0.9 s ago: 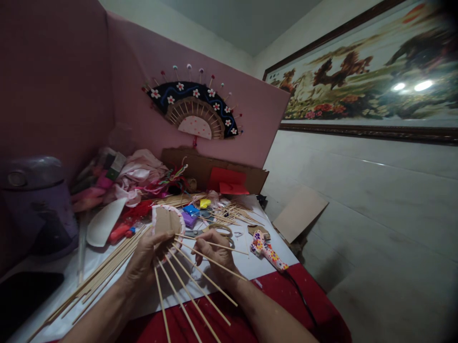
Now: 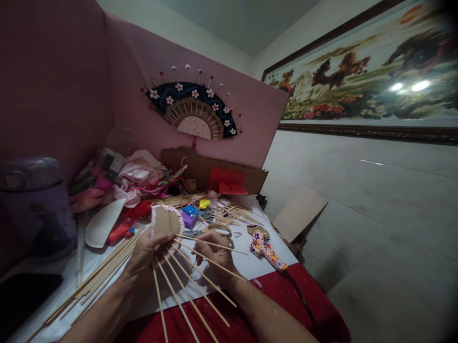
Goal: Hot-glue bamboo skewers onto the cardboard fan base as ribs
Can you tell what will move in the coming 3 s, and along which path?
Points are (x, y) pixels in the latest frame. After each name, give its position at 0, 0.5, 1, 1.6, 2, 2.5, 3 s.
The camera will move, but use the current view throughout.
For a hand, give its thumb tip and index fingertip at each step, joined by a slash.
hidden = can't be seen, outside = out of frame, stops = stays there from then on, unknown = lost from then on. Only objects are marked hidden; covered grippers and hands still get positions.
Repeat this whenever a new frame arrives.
cardboard fan base with skewer ribs: (169, 233) (166, 232) (157, 229) stops
left hand: (177, 234)/(172, 221) (173, 233)/(170, 222) (162, 230)/(161, 224) (163, 230)/(159, 226) (164, 231)/(161, 226) (164, 231)/(160, 227) (155, 220)/(160, 215)
right hand: (198, 244)/(197, 245) (193, 247)/(191, 249) (194, 247)/(191, 253) stops

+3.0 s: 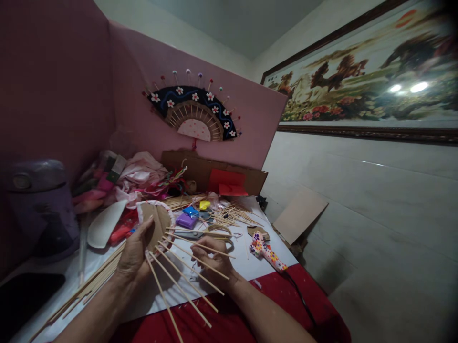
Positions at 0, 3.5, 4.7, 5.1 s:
cardboard fan base with skewer ribs: (159, 232) (177, 239) (174, 240) (174, 240)
floral hot glue gun: (264, 250) (264, 248) (259, 226) (248, 213)
small brown cardboard scrap: (258, 232) (258, 232) (254, 203) hidden
left hand: (156, 221)/(161, 216) (167, 230)/(164, 225) (85, 245)/(92, 251) (190, 263)/(204, 240)
right hand: (194, 249)/(192, 255) (266, 256)/(272, 246) (259, 234)/(262, 224) (245, 222)/(247, 221)

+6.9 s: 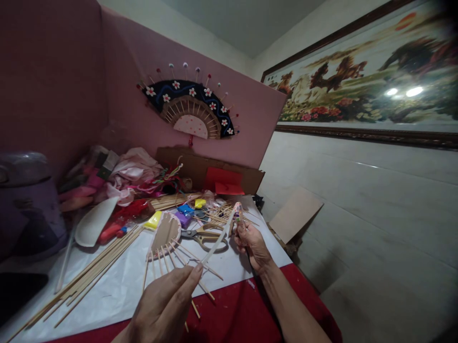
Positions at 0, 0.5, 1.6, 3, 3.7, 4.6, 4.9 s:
floral hot glue gun: (238, 215) (250, 216) (247, 217) (245, 218) (249, 217) (261, 216) (267, 215)
long translucent glue stick: (215, 246) (236, 264) (227, 281) (251, 294) (258, 295) (258, 293) (257, 290)
small brown cardboard scrap: hidden (228, 242) hidden hidden (238, 247) (234, 243) (230, 241)
left hand: (184, 293)/(200, 275) (219, 310)/(232, 288) (241, 228)/(244, 235) (251, 224)/(249, 236) (247, 226)/(250, 237) (234, 221)/(235, 220) (234, 211)/(229, 215)
right hand: (239, 226)/(240, 226) (238, 229)/(242, 230) (238, 235)/(244, 226) (247, 243)/(244, 247) (246, 240)/(245, 241) (253, 232)/(256, 244) (256, 230)/(258, 241)

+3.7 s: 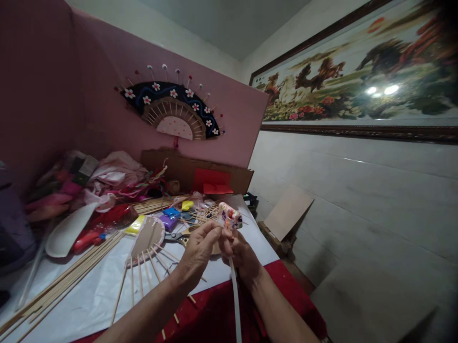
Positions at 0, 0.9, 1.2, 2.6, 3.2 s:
floral hot glue gun: (230, 216) (242, 215) (248, 214) stops
long translucent glue stick: (236, 295) (236, 293) (236, 290) (242, 290) (218, 279)
left hand: (224, 226)/(228, 236) (213, 222)/(215, 221) (215, 212)/(211, 216) (236, 224)/(235, 220) (227, 224)/(219, 232)
right hand: (226, 240)/(226, 241) (233, 232)/(236, 244) (237, 229)/(238, 240) (240, 235)/(240, 245) (234, 228)/(233, 237)

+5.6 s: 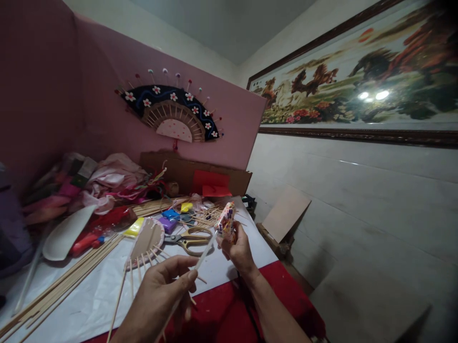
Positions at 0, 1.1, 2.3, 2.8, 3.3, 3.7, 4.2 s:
floral hot glue gun: (225, 219) (221, 224) hidden hidden (212, 227) (186, 223) (188, 232)
long translucent glue stick: (200, 262) (197, 260) (304, 275) (291, 262) (292, 247) (263, 228) (255, 225)
left hand: (204, 266)/(201, 265) (198, 267)/(195, 264) (248, 249)/(251, 238) (242, 251)/(248, 236) (129, 232)/(128, 228) (137, 239)/(134, 232) (151, 239)/(149, 242)

